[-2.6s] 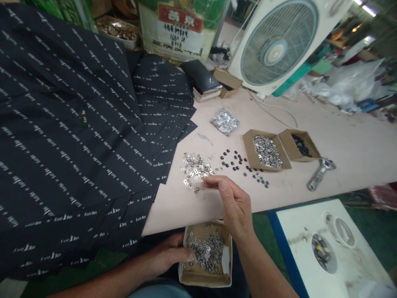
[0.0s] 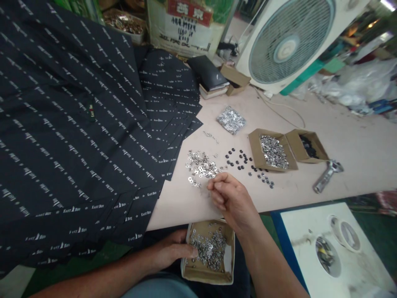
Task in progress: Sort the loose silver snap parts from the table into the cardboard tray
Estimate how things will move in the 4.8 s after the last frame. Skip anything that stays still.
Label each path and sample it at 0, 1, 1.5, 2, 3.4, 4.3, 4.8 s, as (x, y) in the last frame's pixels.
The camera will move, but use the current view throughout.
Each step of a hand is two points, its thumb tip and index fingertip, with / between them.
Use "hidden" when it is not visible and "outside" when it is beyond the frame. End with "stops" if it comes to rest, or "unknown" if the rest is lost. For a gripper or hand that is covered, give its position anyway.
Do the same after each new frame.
right hand: (214, 183)/(215, 182) (216, 172)/(213, 183) (195, 186)/(195, 189) (209, 179)/(213, 182) (194, 182)/(193, 186) (204, 173)/(202, 176) (196, 179)/(193, 180)

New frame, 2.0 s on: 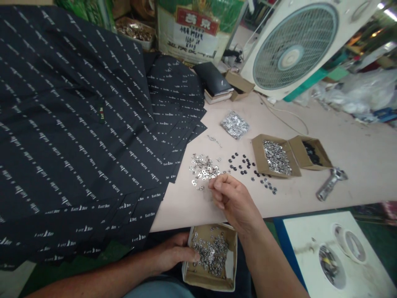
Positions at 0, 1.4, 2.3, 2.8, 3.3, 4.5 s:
right hand: (213, 183)/(216, 187) (198, 186)/(196, 189) (208, 177)/(206, 180) (200, 183)/(197, 183) (203, 180)/(201, 180) (198, 183)/(197, 186)

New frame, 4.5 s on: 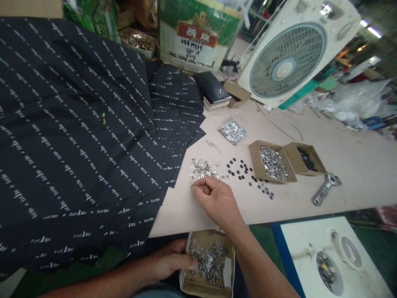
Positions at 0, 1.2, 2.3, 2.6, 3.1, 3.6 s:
right hand: (197, 188)/(196, 191) (199, 182)/(198, 186) (205, 170)/(206, 173) (196, 174)/(195, 176) stops

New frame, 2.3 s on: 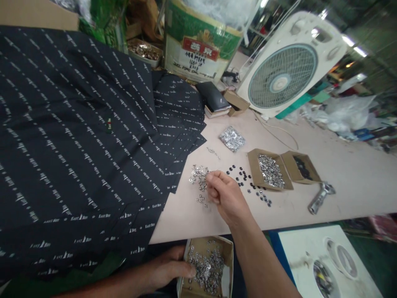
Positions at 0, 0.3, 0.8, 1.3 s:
right hand: (206, 177)/(207, 180) (196, 180)/(195, 182) stops

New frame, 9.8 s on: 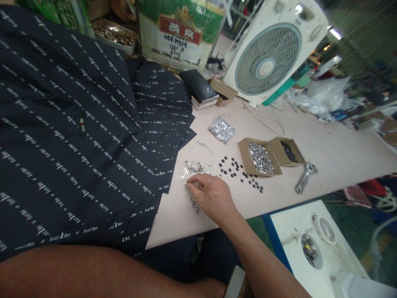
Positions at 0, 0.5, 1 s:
small silver snap part: (187, 183) (221, 175) (204, 187)
right hand: (190, 184)/(189, 185) (221, 177)/(221, 178) (209, 191)/(204, 187)

